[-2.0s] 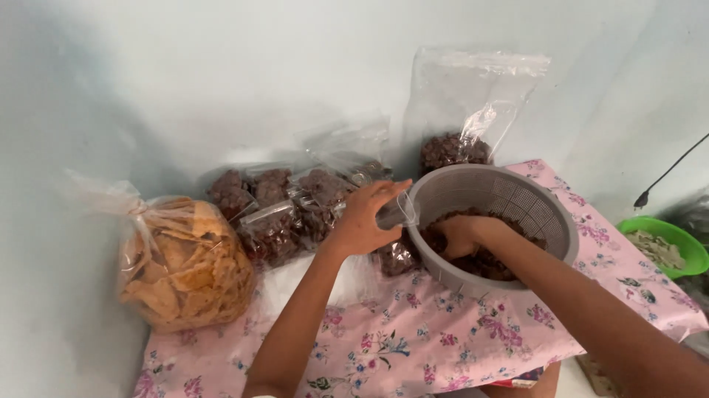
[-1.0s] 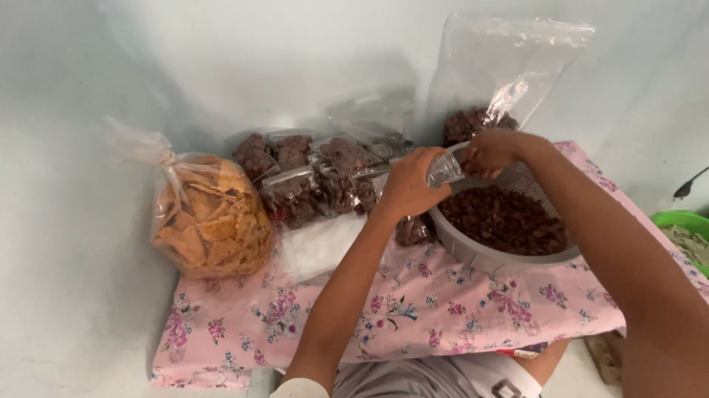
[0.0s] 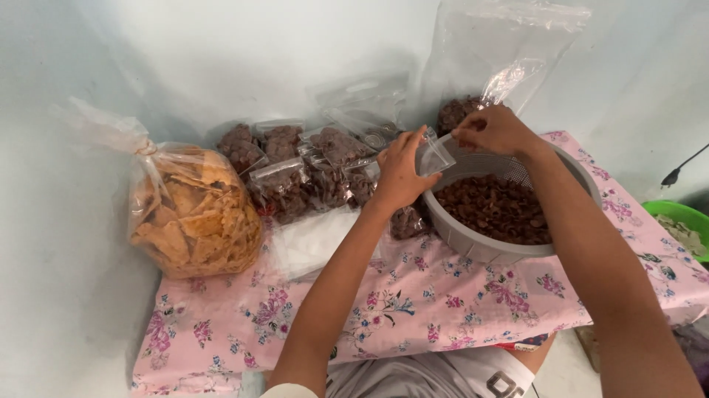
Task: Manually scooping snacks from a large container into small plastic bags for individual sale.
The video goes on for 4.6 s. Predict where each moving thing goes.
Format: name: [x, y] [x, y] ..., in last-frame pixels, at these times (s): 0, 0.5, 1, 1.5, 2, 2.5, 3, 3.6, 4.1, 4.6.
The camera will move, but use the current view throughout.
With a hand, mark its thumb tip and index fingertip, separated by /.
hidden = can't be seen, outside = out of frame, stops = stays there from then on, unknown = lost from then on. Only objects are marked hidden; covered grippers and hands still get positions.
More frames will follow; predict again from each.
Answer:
left hand: [437, 173]/[426, 128] [434, 170]/[431, 132] [433, 171]/[435, 131] [433, 173]/[432, 133] [432, 174]/[432, 132] [446, 177]/[419, 123] [440, 173]/[425, 131] [441, 174]/[424, 132] [447, 178]/[430, 136] [450, 184]/[434, 138]
right hand: [454, 136]/[457, 135] [431, 193]/[439, 185] [440, 197]/[443, 195] [465, 160]/[451, 150] [455, 149]/[446, 137] [452, 151]/[438, 139] [447, 140]/[449, 127] [454, 178]/[459, 178] [452, 197]/[455, 184] [451, 199]/[457, 192]

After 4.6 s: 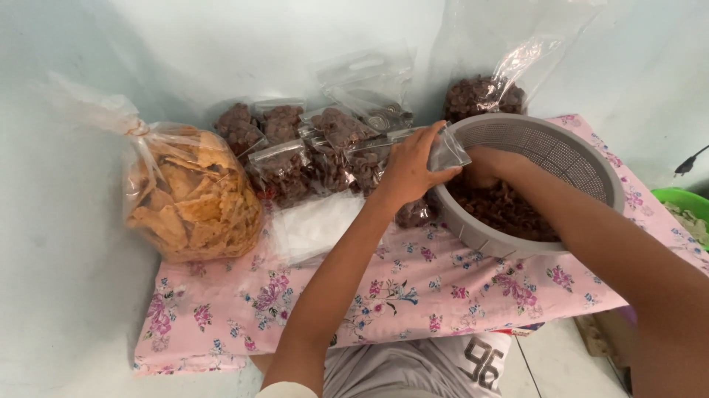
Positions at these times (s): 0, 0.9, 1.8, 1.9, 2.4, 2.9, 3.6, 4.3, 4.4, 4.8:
small clear plastic zip bag: [446, 150] [448, 150] [444, 149] [445, 149] [441, 145] [441, 145] [437, 141] [464, 150] [467, 152] [460, 152]
left hand: [461, 171]/[446, 122] [458, 170]/[446, 120] [464, 182]/[433, 132] [466, 179]/[433, 130] [465, 172]/[433, 128] [464, 168]/[429, 127] [463, 159]/[430, 111] [479, 168]/[450, 120] [490, 171]/[453, 121] [487, 173]/[457, 123]
right hand: [459, 185]/[465, 178] [454, 177]/[460, 172] [471, 135]/[468, 124] [475, 130]/[471, 121] [457, 145]/[448, 132] [454, 131]/[454, 121] [447, 144]/[437, 142] [488, 156]/[481, 152] [486, 174]/[488, 167] [478, 181]/[480, 171]

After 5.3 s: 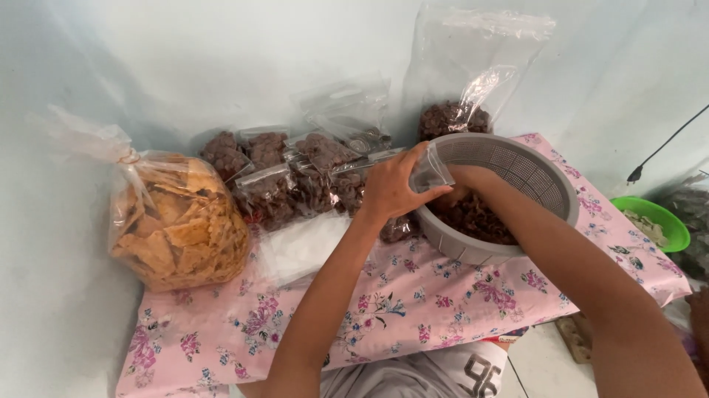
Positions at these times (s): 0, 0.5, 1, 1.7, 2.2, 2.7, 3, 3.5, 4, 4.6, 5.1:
right hand: [465, 205]/[463, 193] [428, 212]/[427, 196] [427, 217]/[425, 201] [450, 197]/[442, 186] [449, 153]/[449, 149] [443, 152]/[440, 140] [448, 152]/[441, 140] [446, 160]/[433, 148] [448, 161]/[439, 148] stops

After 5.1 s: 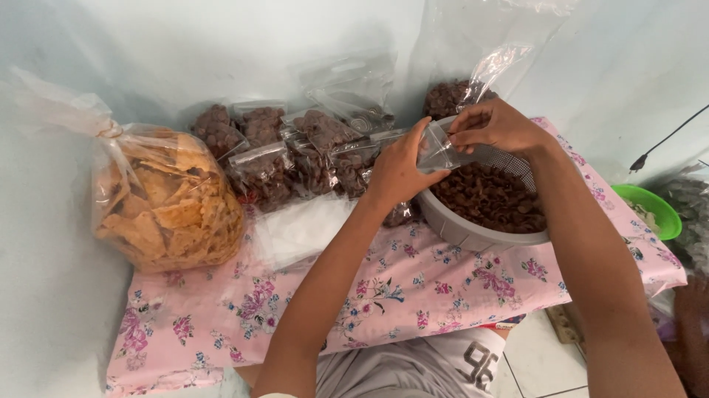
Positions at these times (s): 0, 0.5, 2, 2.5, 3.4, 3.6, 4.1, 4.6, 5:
right hand: [452, 141]/[450, 133] [457, 134]/[445, 128] [452, 177]/[461, 170] [462, 144]/[457, 144] [443, 184]/[437, 175] [447, 189]/[436, 175] [428, 194]/[426, 174] [435, 183]/[435, 174] [431, 205]/[424, 183]

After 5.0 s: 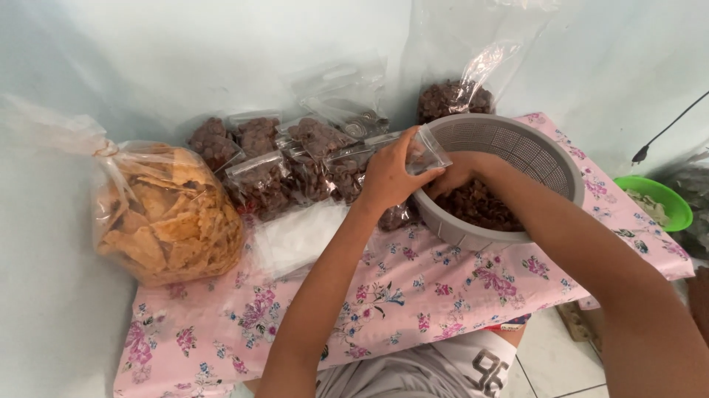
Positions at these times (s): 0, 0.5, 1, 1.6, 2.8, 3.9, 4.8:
right hand: [426, 209]/[419, 187] [430, 204]/[425, 185] [435, 195]/[426, 178] [433, 211]/[426, 195] [444, 206]/[435, 189] [423, 206]/[422, 188] [432, 201]/[429, 189]

